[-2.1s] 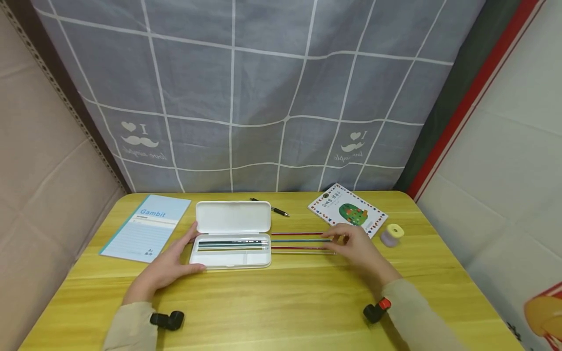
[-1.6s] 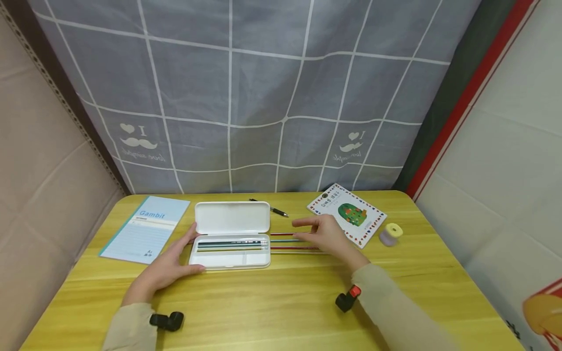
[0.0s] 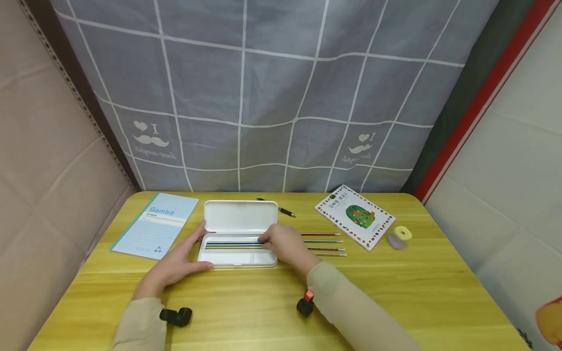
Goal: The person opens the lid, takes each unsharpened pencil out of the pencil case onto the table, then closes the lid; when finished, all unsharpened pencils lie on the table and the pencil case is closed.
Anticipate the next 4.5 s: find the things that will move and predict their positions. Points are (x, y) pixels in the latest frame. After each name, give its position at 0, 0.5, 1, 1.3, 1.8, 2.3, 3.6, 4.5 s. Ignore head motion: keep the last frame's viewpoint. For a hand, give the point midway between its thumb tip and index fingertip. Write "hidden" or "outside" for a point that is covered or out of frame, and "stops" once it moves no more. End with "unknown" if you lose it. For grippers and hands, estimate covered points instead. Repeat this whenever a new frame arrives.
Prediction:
dark green pencil: (238, 243) (236, 250) (243, 230) (283, 227) (305, 240) (311, 250) (311, 260) (311, 260)
right hand: (258, 246) (257, 248) (267, 236) (305, 233) (329, 244) (335, 255) (333, 252) (275, 239)

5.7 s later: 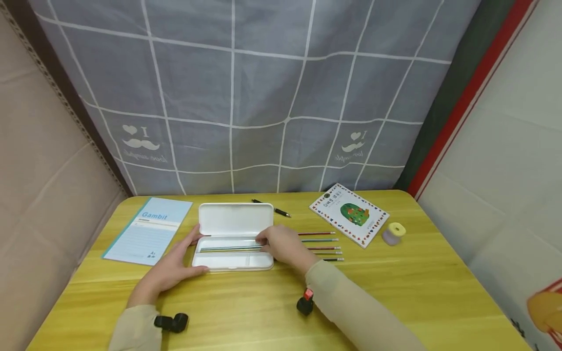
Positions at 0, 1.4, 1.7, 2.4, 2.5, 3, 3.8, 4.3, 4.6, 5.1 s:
teal blue pencil: (234, 248) (300, 239) (305, 254) (307, 265) stops
right hand: (256, 249) (328, 243) (334, 254) (332, 267) (333, 267) (333, 269) (312, 227) (259, 241) (255, 246) (254, 250)

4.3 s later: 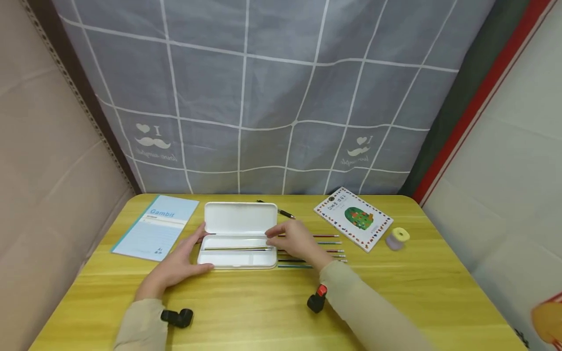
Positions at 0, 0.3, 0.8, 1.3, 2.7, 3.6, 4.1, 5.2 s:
yellow striped pencil: (238, 249) (238, 249) (239, 248) (241, 248) (306, 257) (311, 274) stops
right hand: (265, 241) (260, 246) (259, 249) (259, 249) (333, 262) (335, 277) (334, 277) (296, 229)

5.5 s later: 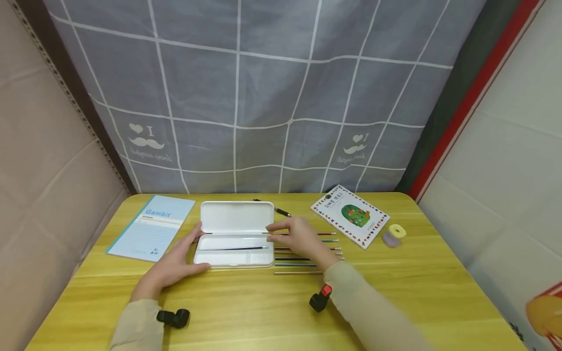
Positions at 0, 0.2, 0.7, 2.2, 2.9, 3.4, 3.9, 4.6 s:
dark blue pencil: (235, 249) (235, 249) (236, 249) (274, 242) (311, 273) (311, 280) stops
right hand: (266, 236) (257, 244) (255, 247) (300, 247) (337, 277) (336, 283) (337, 282) (332, 259)

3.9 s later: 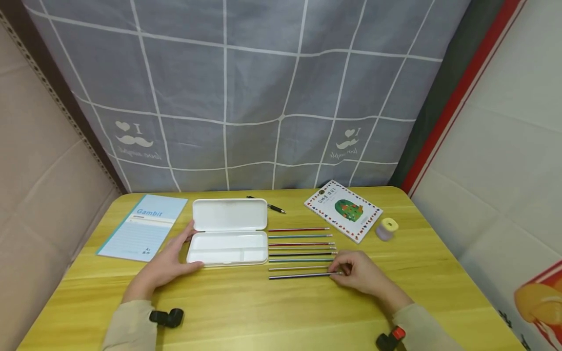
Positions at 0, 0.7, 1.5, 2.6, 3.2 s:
white pencil case: (229, 233) (229, 233) (229, 233) (227, 248) (228, 248)
right hand: (330, 278) (325, 255) (269, 227) (262, 263) (262, 260)

